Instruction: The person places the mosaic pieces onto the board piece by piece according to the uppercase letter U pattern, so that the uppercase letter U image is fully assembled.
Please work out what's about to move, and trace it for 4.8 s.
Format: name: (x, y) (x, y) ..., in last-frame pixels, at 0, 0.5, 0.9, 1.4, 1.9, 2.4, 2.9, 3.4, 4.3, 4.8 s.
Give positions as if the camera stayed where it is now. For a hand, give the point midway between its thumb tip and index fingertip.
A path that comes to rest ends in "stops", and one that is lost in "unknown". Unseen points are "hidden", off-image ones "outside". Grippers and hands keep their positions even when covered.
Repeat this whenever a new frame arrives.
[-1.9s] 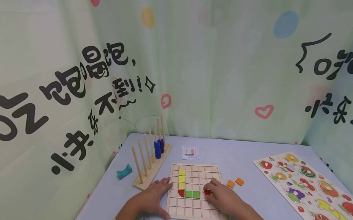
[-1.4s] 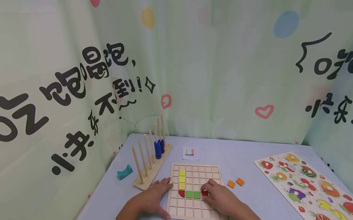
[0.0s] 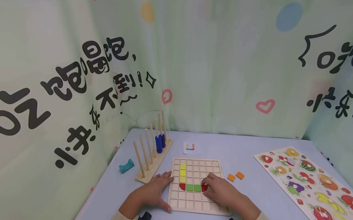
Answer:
orange square mosaic piece: hidden hidden (230, 190) (230, 190) (230, 190) (231, 190) (230, 188) (221, 186) (209, 183) (206, 182)
right hand: (206, 188) (219, 188) (230, 188) (233, 190) (234, 190) (234, 190) (231, 186) (222, 184) (211, 182) (208, 180)

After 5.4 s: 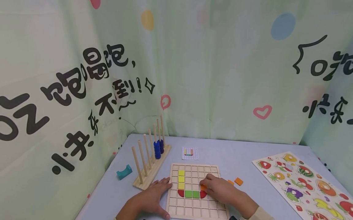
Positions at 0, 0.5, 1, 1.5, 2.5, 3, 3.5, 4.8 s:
orange square mosaic piece: (231, 182) (231, 182) (231, 182) (231, 182) (231, 182) (230, 184) (229, 184) (208, 181)
right hand: (205, 186) (205, 186) (206, 186) (213, 186) (230, 183) (232, 182) (232, 183) (211, 179)

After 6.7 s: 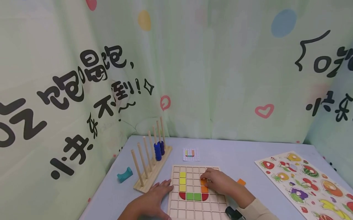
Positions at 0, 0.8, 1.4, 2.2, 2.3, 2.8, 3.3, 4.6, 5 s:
orange square mosaic piece: (242, 182) (242, 182) (242, 182) (242, 182) (242, 182) (241, 183) (241, 183) (232, 181) (225, 179)
right hand: (207, 180) (212, 180) (227, 179) (241, 181) (242, 181) (242, 180) (242, 181) (234, 180) (227, 179)

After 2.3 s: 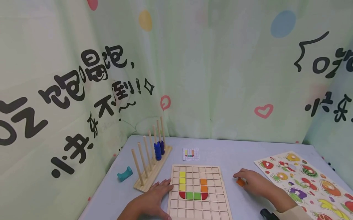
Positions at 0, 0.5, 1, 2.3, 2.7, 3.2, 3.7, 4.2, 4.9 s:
orange square mosaic piece: (241, 182) (241, 182) (241, 182) (232, 180) (225, 179) (218, 178) (212, 177) (207, 176) (204, 175)
right hand: (242, 180) (241, 180) (241, 181) (233, 179) (227, 178) (220, 177) (215, 176) (210, 175) (206, 174)

